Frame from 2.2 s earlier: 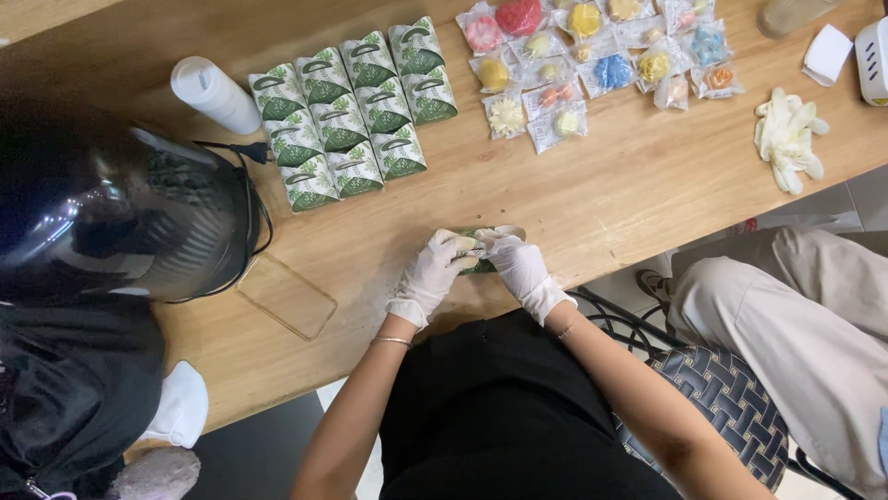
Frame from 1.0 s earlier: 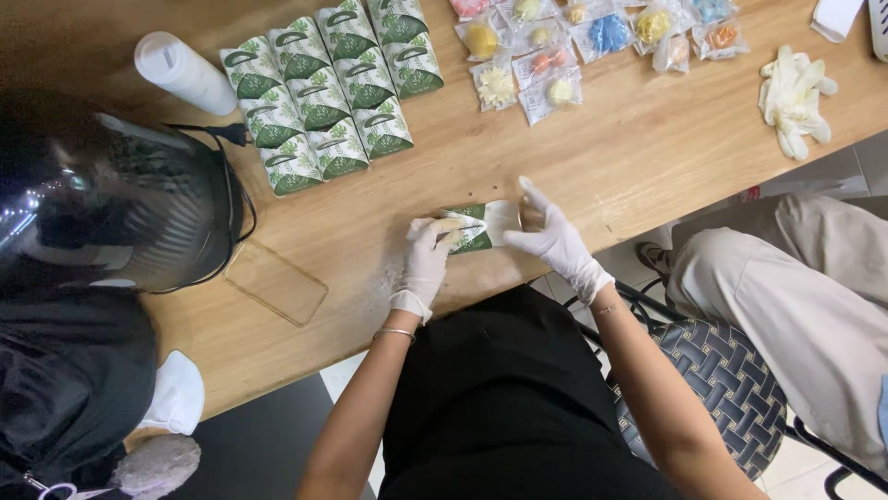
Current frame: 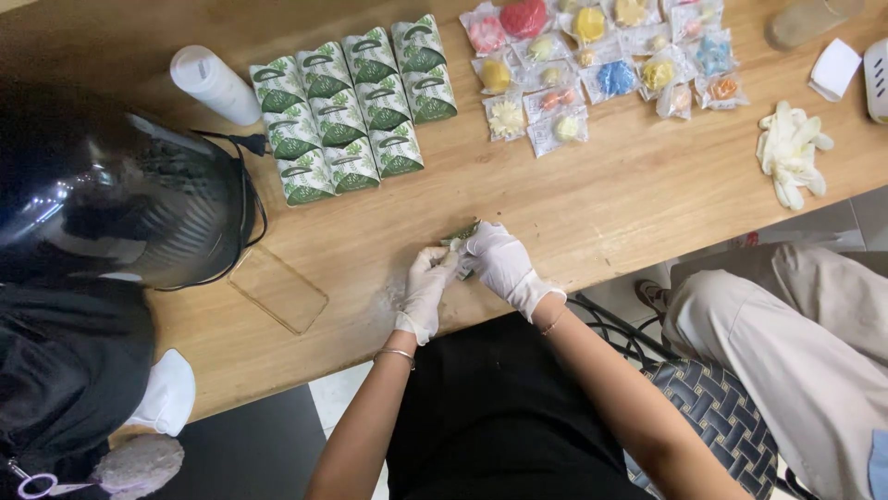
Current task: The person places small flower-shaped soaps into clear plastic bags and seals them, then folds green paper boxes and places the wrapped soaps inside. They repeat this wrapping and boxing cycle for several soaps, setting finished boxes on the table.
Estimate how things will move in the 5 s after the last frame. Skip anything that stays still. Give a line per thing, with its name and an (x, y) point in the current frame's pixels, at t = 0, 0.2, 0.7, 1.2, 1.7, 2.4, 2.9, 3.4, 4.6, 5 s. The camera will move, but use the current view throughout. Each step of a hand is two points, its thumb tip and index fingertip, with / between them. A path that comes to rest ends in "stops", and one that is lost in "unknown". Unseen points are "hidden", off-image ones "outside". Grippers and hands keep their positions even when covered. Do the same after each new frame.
green leaf-patterned paper box: (462, 251) (462, 247) (433, 143) (438, 165) stops
unfolded green and white paper box: hidden hidden hidden outside outside outside outside (521, 202) (513, 261) (513, 261)
orange flower soap in a clear bag: (721, 89) (721, 89) (721, 89) (721, 89) (721, 89) (721, 89) (721, 89) (721, 89) (721, 89) (702, 114)
left hand: (455, 255)/(455, 254) (443, 258)/(450, 256) (375, 322)/(381, 314) (383, 302)/(384, 296) unknown
right hand: (467, 259)/(466, 253) (468, 248)/(467, 245) (427, 135)/(434, 132) (429, 149)/(417, 117) outside unknown

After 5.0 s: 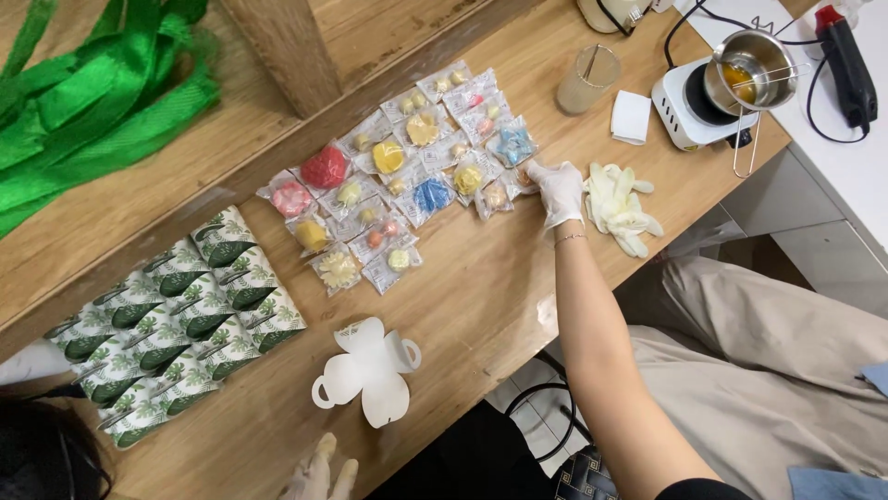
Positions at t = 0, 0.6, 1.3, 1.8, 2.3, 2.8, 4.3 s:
orange flower soap in a clear bag: (526, 176) (463, 278) (308, 396) (301, 426) (272, 458) (287, 451) (320, 465)
left hand: (349, 494)/(326, 466) (399, 421)/(350, 366) (208, 445)/(230, 402) (292, 450)/(303, 413) (249, 471)/(287, 433) outside/(271, 456) (221, 468)/(268, 410)
right hand: (523, 163)/(539, 172) (475, 276)/(491, 259) (311, 403)/(328, 369) (323, 402)/(322, 393) (279, 460)/(271, 410) (319, 418)/(329, 419) (322, 403)/(333, 395)

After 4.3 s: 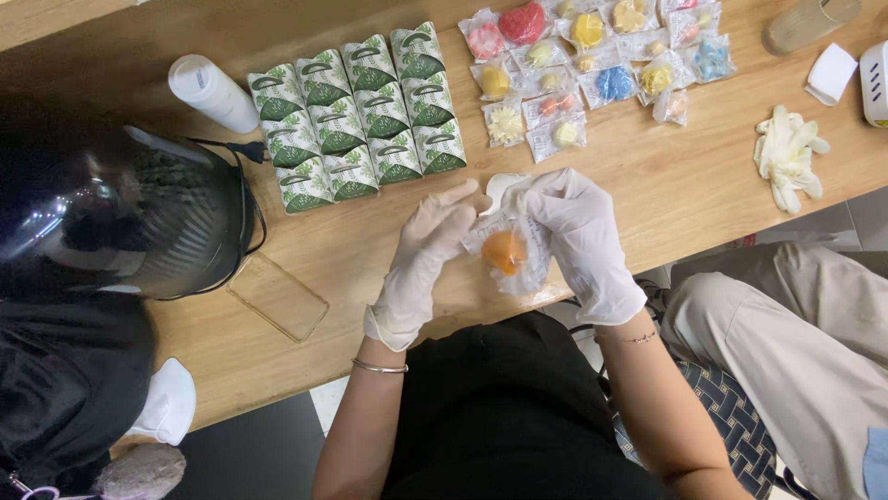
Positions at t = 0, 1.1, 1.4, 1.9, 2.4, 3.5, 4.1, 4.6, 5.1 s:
orange flower soap in a clear bag: (505, 250) (472, 210) (466, 208) (489, 214) (497, 210) (511, 208) (503, 211) stops
left hand: (452, 205)/(471, 190) (442, 187)/(451, 175) (441, 184)/(443, 167) (467, 192)/(469, 184) (472, 193)/(469, 209) (488, 211)/(456, 169) (477, 218)/(465, 187) (472, 214)/(463, 192) (508, 225)/(488, 200)
right hand: (534, 190)/(538, 191) (520, 216)/(525, 212) (536, 174)/(520, 162) (513, 185)/(517, 198) (538, 183)/(532, 187) (537, 193)/(522, 189) (485, 238)/(493, 203) (501, 228)/(505, 183) (521, 202)/(520, 196)

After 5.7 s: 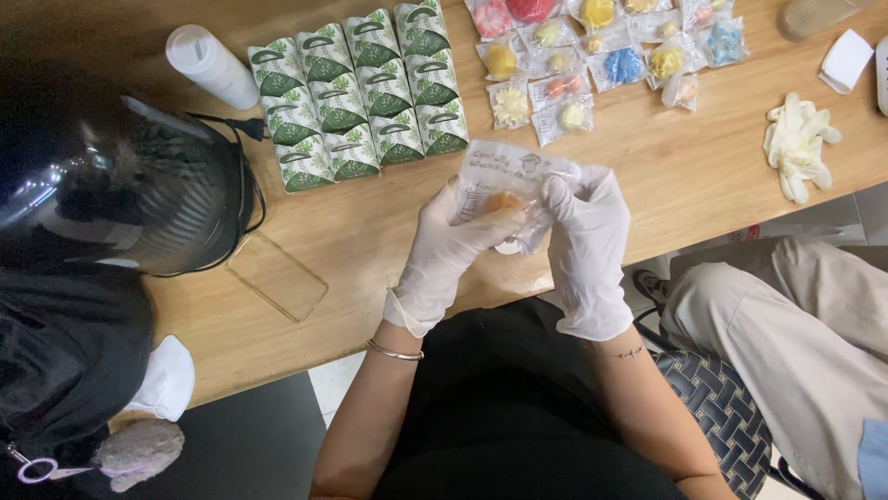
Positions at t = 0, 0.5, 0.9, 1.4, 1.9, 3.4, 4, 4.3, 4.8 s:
unfolded green and white paper box: (513, 243) (513, 243) (513, 243) (513, 243) (513, 243) (513, 243) (513, 243) (513, 243) (488, 205)
orange flower soap in a clear bag: (508, 197) (505, 200) (516, 212) (511, 209) (514, 212) (517, 211) (534, 211) (581, 180) (491, 207)
left hand: (517, 220)/(507, 184) (510, 214)/(498, 180) (501, 213)/(506, 187) (474, 190)/(483, 184) (477, 190)/(476, 195) (525, 240)/(501, 174) (506, 227)/(491, 189) (478, 220)/(440, 176) (483, 245)/(440, 200)
right hand: (557, 180)/(559, 180) (526, 208)/(522, 185) (547, 207)/(537, 184) (548, 188)/(549, 185) (560, 197)/(585, 146) (552, 198)/(545, 181) (558, 209)/(550, 202) (606, 173)/(602, 168) (497, 204)/(501, 195)

